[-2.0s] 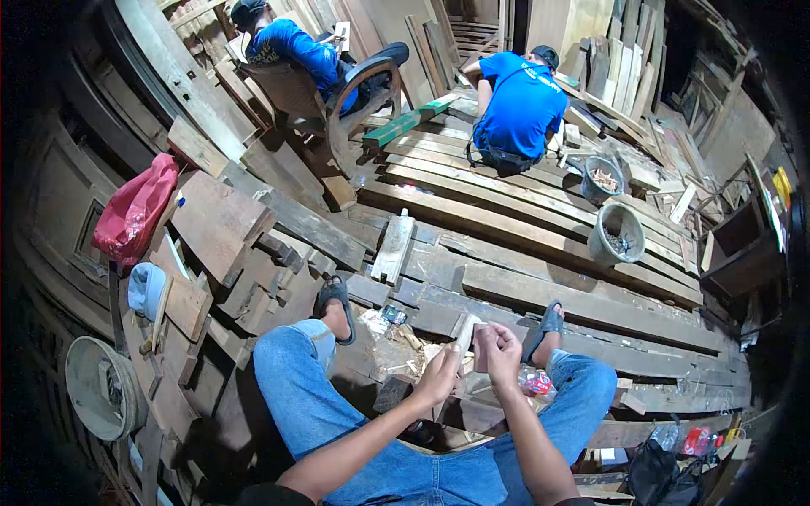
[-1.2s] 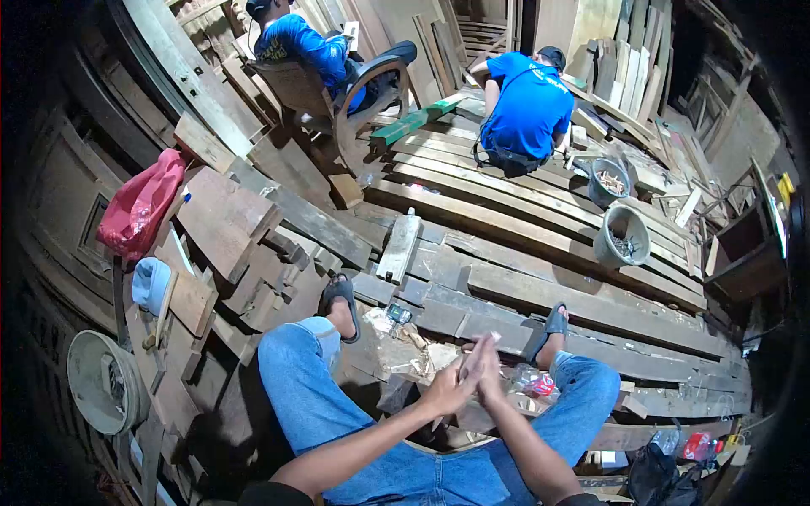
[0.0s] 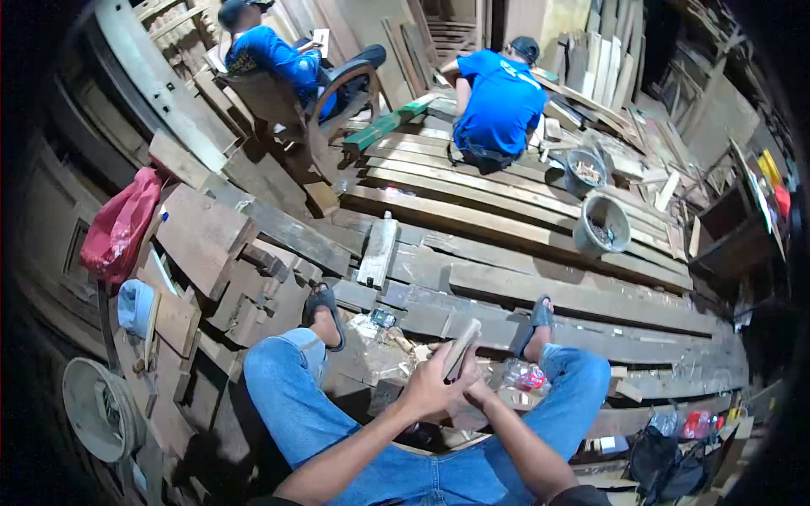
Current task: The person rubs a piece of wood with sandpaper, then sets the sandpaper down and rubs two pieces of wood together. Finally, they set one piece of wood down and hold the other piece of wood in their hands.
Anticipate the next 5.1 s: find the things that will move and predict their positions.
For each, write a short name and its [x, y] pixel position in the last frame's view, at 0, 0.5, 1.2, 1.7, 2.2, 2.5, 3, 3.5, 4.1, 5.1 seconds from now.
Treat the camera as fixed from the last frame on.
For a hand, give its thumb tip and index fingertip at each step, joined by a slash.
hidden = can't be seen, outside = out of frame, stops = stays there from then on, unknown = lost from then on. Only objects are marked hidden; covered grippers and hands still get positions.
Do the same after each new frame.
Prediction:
pale carved wood piece: [452, 361] [461, 365] [462, 371] [396, 375] [382, 362] stops
reddish-brown sandpaper: [464, 349] [476, 348] [484, 346] [414, 308] [390, 297] [386, 297] [369, 300] [373, 299] stops
left hand: [476, 374]/[462, 346] [484, 381]/[471, 351] [471, 362]/[474, 361] [397, 324]/[420, 339] [373, 315]/[400, 328] [369, 313]/[396, 328] [364, 316]/[384, 328] [365, 317]/[385, 323] stops
right hand: [477, 340]/[439, 345] [495, 331]/[453, 329] [505, 345]/[485, 335] [601, 433]/[613, 422] [606, 493]/[623, 485] [586, 441]/[605, 428] [569, 418]/[589, 403] [566, 410]/[586, 394] [567, 407]/[586, 391] [563, 395]/[584, 376]

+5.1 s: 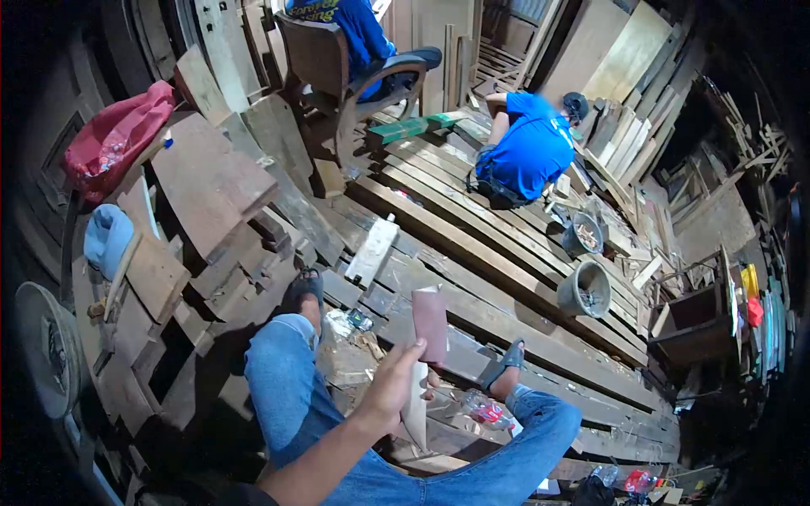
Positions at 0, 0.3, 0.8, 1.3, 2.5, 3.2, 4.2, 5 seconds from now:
pale carved wood piece: [416, 390] [379, 385] [390, 389] [371, 386] [340, 315] [348, 331] [341, 310] [359, 323]
reddish-brown sandpaper: [429, 324] [384, 321] [401, 327] [387, 330] [350, 269] [354, 271] [329, 265] [345, 268]
black smartphone: hidden hidden hidden hidden [709, 323] [703, 340] hidden hidden
left hand: [421, 342]/[430, 347] [381, 336]/[389, 339] [396, 347]/[404, 348] [376, 342]/[400, 352] [337, 271]/[360, 276] [345, 279]/[361, 289] [324, 274]/[343, 281] [340, 279]/[358, 294]

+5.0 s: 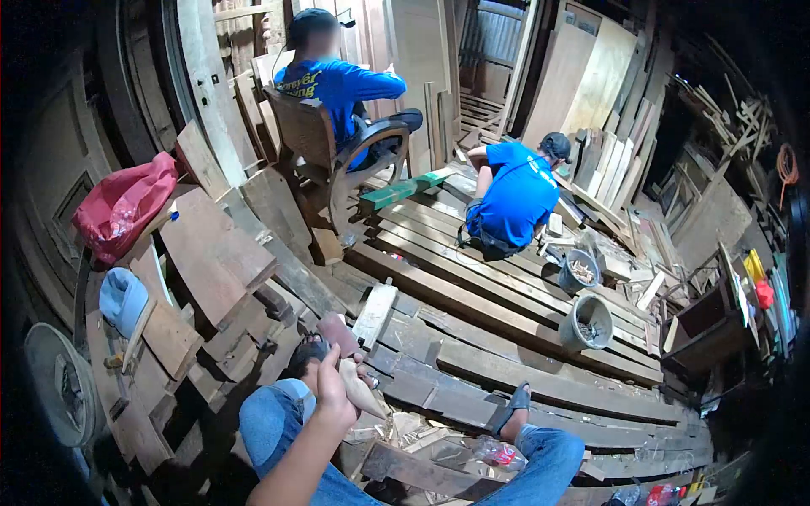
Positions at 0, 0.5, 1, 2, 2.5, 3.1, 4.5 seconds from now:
pale carved wood piece: [353, 381] [360, 386] [392, 410] [449, 448] [460, 454] stops
reddish-brown sandpaper: [338, 334] [344, 337] [401, 356] [465, 439] [476, 439] stops
left hand: [335, 344]/[351, 355] [344, 346]/[360, 358] [398, 370]/[403, 371] [453, 452]/[449, 443] [471, 463]/[463, 442] [479, 464]/[471, 433] [475, 469]/[469, 438]
right hand: [540, 449]/[573, 427] [539, 449]/[574, 428] [541, 462]/[582, 439] [462, 442]/[476, 430] [488, 434]/[482, 425] [481, 439]/[469, 430] [484, 432]/[470, 419]

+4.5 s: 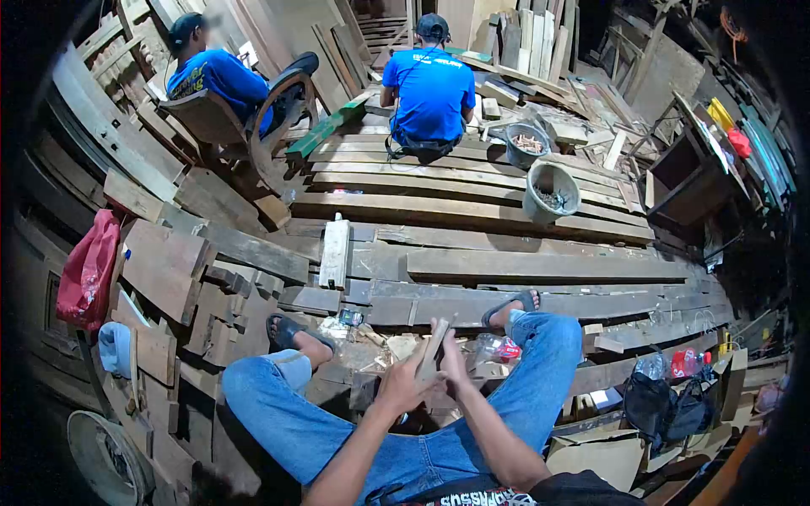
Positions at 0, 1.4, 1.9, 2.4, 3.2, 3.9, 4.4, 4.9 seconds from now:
pale carved wood piece: [429, 357] [397, 355] [396, 348] [385, 343] [400, 343] [410, 342] [419, 352] [419, 353]
reddish-brown sandpaper: [442, 335] [437, 341] [436, 344] [451, 343] [443, 345] [428, 348] [432, 337] [435, 343]
left hand: [445, 373]/[429, 340] [406, 355]/[398, 343] [400, 346]/[399, 347] [384, 340]/[391, 337] [404, 348]/[402, 339] [399, 340]/[405, 345] [417, 356]/[418, 358] [414, 358]/[420, 364]
right hand: [450, 329]/[435, 320] [433, 336]/[431, 341] [427, 339]/[431, 339] [446, 337]/[441, 337] [442, 335]/[436, 332] [430, 338]/[420, 337] [436, 336]/[428, 336] [440, 335]/[428, 333]

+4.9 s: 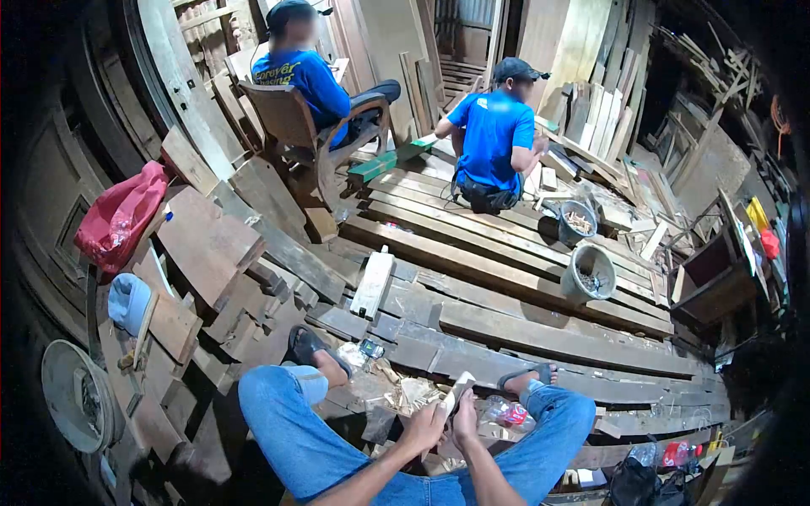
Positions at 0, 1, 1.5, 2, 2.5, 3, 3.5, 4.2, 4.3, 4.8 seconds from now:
pale carved wood piece: [448, 402] [458, 405] [454, 398] [460, 404] [454, 401] [467, 405] [469, 410] [456, 402] [462, 409] [465, 408]
reddish-brown sandpaper: [461, 396] [470, 404] [464, 403] [470, 404] [466, 402] [480, 401] [477, 406] [466, 393] [470, 403] [471, 405]
left hand: [443, 406]/[445, 413] [451, 411]/[452, 405] [448, 406]/[448, 402] [453, 415]/[452, 409] [450, 406]/[446, 405] [478, 421]/[463, 400] [483, 431]/[463, 392] [474, 422]/[455, 388] [478, 428]/[461, 395] [481, 435]/[464, 394]
right hand: [469, 389]/[456, 385] [488, 386]/[462, 378] [481, 393]/[452, 382] [498, 387]/[458, 380] [487, 393]/[454, 382] [502, 390]/[473, 376] [491, 388]/[474, 383] [469, 388]/[446, 389] [486, 383]/[460, 380] [489, 387]/[463, 379]

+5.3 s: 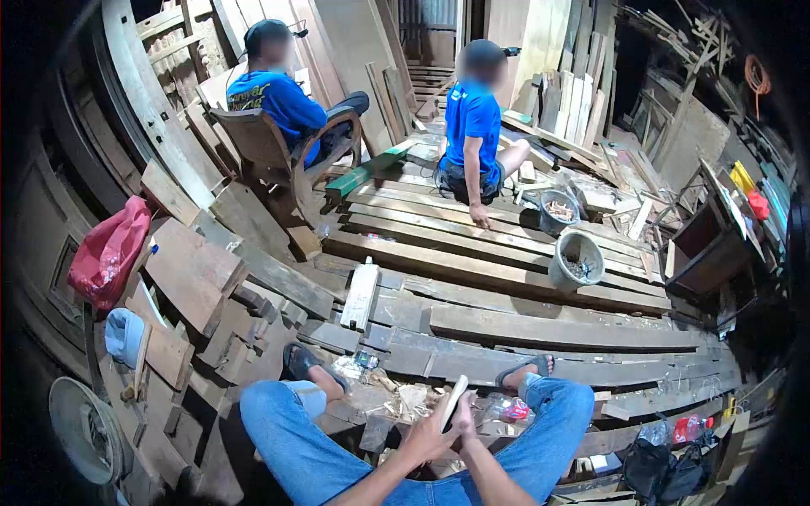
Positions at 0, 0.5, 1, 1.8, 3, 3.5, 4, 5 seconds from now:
reddish-brown sandpaper: [458, 406] [470, 403] [452, 400] [462, 407] [476, 410] [475, 405] [471, 404] [459, 406]
left hand: [469, 425]/[448, 390] [480, 432]/[460, 394] [459, 415]/[443, 389] [458, 429]/[448, 396] [457, 427]/[459, 405] [457, 428]/[456, 401] [454, 426]/[452, 403] [450, 435]/[444, 416]
right hand: [471, 390]/[443, 388] [486, 384]/[458, 379] [461, 391]/[432, 395] [482, 383]/[453, 379] [492, 394]/[459, 388] [494, 385]/[457, 381] [492, 388]/[452, 383] [474, 391]/[436, 392]

